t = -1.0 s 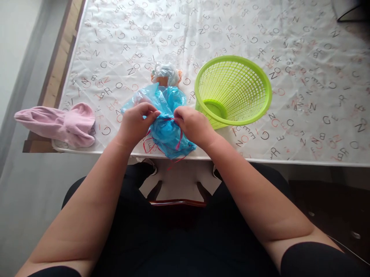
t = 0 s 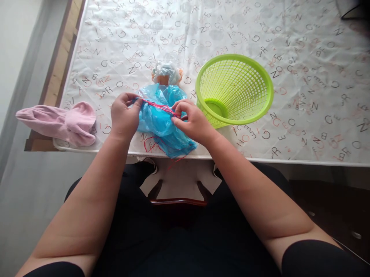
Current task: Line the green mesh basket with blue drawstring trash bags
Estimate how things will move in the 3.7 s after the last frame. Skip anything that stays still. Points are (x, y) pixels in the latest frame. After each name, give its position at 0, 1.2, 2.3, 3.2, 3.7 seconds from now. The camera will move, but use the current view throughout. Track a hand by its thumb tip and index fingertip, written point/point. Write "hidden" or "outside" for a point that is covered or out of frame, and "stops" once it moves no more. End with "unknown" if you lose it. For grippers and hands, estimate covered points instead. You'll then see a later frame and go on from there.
blue drawstring trash bag: (160, 117) (161, 113) (172, 117) (175, 117) (166, 115)
left hand: (141, 101)/(139, 100) (131, 108)/(124, 99) (146, 103)/(145, 95) (156, 119)/(154, 115) (162, 112)/(162, 107)

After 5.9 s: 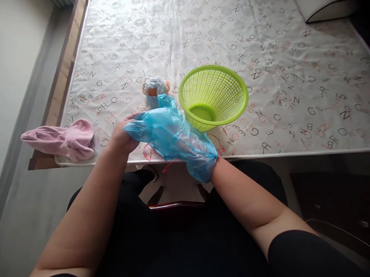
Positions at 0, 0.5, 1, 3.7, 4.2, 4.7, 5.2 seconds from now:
green mesh basket: (212, 99) (212, 99) (212, 99) (221, 118) (231, 135) (228, 136) (226, 137)
blue drawstring trash bag: (171, 137) (140, 133) (120, 130) (117, 132) stops
pink cloth: (62, 141) (62, 141) (62, 141) (191, 135) (201, 140) (206, 133) (208, 131)
white plastic bag bundle: hidden hidden (175, 155) (122, 100) stops

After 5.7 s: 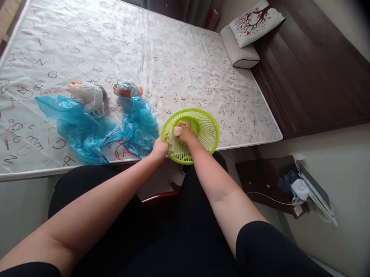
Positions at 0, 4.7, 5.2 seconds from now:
green mesh basket: (191, 135) (192, 104) (192, 104)
pink cloth: (179, 130) (145, 112) (85, 123)
left hand: (169, 145)/(171, 136) (133, 111)/(148, 104) unknown
right hand: (177, 137)/(180, 126) (146, 126)/(150, 98) (140, 138)/(129, 123)

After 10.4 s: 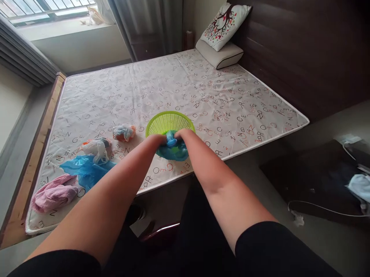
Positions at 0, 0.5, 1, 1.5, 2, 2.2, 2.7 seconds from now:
blue drawstring trash bag: hidden (173, 136) (156, 141) (161, 147) (160, 149) (160, 153) (160, 153)

